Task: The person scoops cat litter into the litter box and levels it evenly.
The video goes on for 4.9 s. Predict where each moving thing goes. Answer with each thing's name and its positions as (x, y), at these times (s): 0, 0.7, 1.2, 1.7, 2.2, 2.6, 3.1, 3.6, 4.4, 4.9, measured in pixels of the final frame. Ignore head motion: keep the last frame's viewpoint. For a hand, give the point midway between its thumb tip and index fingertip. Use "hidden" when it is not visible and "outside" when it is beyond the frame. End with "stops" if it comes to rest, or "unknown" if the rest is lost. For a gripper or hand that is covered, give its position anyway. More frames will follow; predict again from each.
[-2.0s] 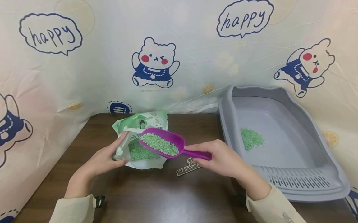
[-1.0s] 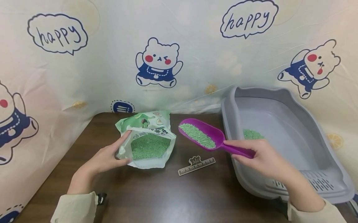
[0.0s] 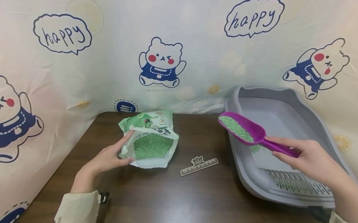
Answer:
purple plastic scoop: (246, 130) (269, 126) (279, 127) (282, 131) (283, 139) (285, 146) (285, 150) (287, 152) (292, 152) (291, 148)
right hand: (265, 148) (288, 143) (295, 141) (298, 144) (299, 150) (302, 153) (302, 155) (304, 155) (311, 156) (312, 152)

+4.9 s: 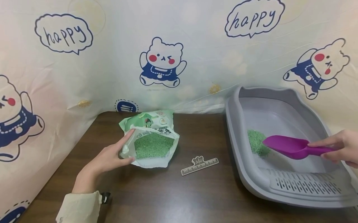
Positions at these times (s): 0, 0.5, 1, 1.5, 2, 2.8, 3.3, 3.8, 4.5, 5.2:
purple plastic scoop: (291, 147) (285, 135) (273, 129) (251, 128) (224, 127) (192, 137) (177, 149) (169, 152) (165, 154) (159, 152)
right hand: (313, 152) (308, 144) (295, 140) (271, 137) (242, 137) (209, 146) (192, 155) (181, 155) (175, 156) (166, 156)

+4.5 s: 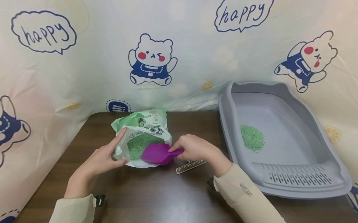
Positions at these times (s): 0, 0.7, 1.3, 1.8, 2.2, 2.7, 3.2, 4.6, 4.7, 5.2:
purple plastic scoop: (158, 154) (152, 153) (147, 148) (145, 145) (145, 145) (147, 147) (149, 149) (152, 146) stops
right hand: (169, 156) (160, 156) (153, 153) (148, 151) (148, 151) (153, 154) (157, 158) (168, 157) (168, 157) (170, 156)

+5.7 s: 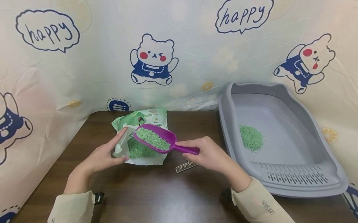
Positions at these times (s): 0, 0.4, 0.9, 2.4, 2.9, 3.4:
purple plastic scoop: (158, 139) (164, 136) (174, 130) (240, 115) (260, 112) (270, 117)
right hand: (174, 151) (180, 148) (190, 144) (255, 132) (276, 129) (283, 131)

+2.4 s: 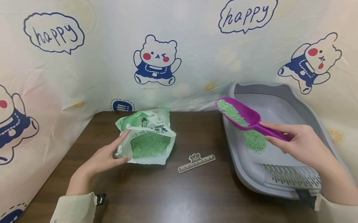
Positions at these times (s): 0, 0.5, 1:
purple plastic scoop: (243, 115) (263, 113) (274, 117)
right hand: (259, 133) (280, 130) (288, 132)

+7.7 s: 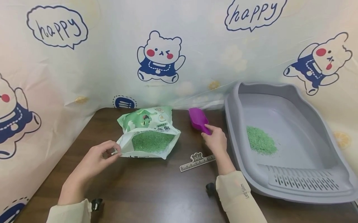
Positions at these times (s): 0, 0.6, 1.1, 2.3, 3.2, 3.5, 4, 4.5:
left hand: (114, 155) (113, 154) (113, 154) (103, 157) (103, 149) (131, 144) (151, 139) (150, 137)
right hand: (199, 128) (201, 130) (196, 127) (177, 134) (175, 128) (175, 128) (175, 128) (169, 132)

